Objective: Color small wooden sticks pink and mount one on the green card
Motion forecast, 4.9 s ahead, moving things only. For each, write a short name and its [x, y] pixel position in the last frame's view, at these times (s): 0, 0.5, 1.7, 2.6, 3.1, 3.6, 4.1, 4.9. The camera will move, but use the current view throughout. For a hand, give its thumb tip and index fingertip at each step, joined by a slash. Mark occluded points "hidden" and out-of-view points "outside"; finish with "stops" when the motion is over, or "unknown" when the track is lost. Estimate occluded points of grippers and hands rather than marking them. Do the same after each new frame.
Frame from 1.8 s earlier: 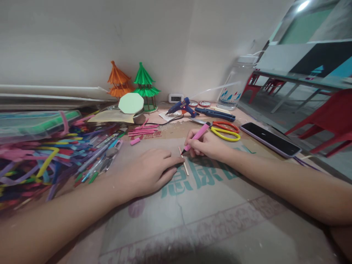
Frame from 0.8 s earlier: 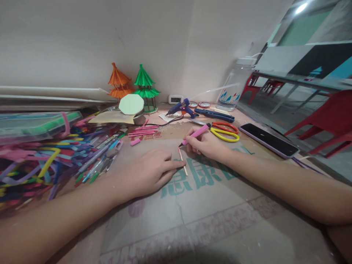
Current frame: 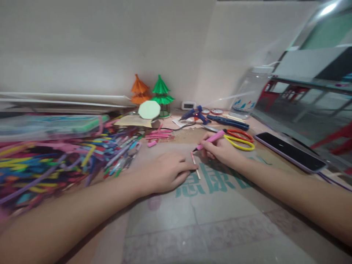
left hand: [189, 172]/[198, 170] [194, 173]/[191, 164] [187, 171]/[195, 167] stops

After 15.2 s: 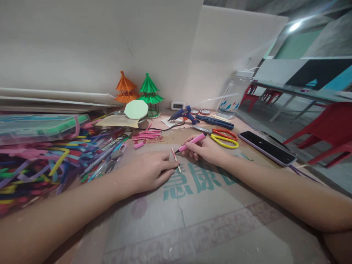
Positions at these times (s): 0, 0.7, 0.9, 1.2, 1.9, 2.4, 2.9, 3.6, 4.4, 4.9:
right hand: [182, 145]/[183, 147] [181, 146]/[184, 150] [184, 141]/[185, 144] [187, 138]/[188, 142] [186, 139]/[188, 143] [185, 141]/[189, 145] [186, 140]/[189, 144] [187, 138]/[188, 143] [185, 145]/[189, 147] [186, 139]/[187, 144]

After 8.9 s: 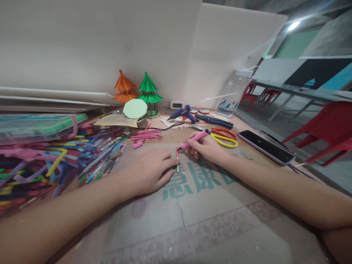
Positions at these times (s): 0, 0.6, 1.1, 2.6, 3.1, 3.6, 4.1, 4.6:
pink marker: [194, 140] [193, 144] [197, 140] [193, 146] [193, 148] [194, 149] [194, 149] [194, 153]
left hand: [174, 170]/[179, 166] [176, 171]/[178, 167] [175, 166]/[181, 150] [174, 166]/[176, 158] stops
right hand: [184, 141]/[187, 144] [182, 146]/[186, 149] [188, 141]/[187, 145] [182, 151]/[186, 151] [183, 154]/[186, 152] [184, 156]/[186, 156] [183, 156]/[186, 156] [185, 162]/[187, 163]

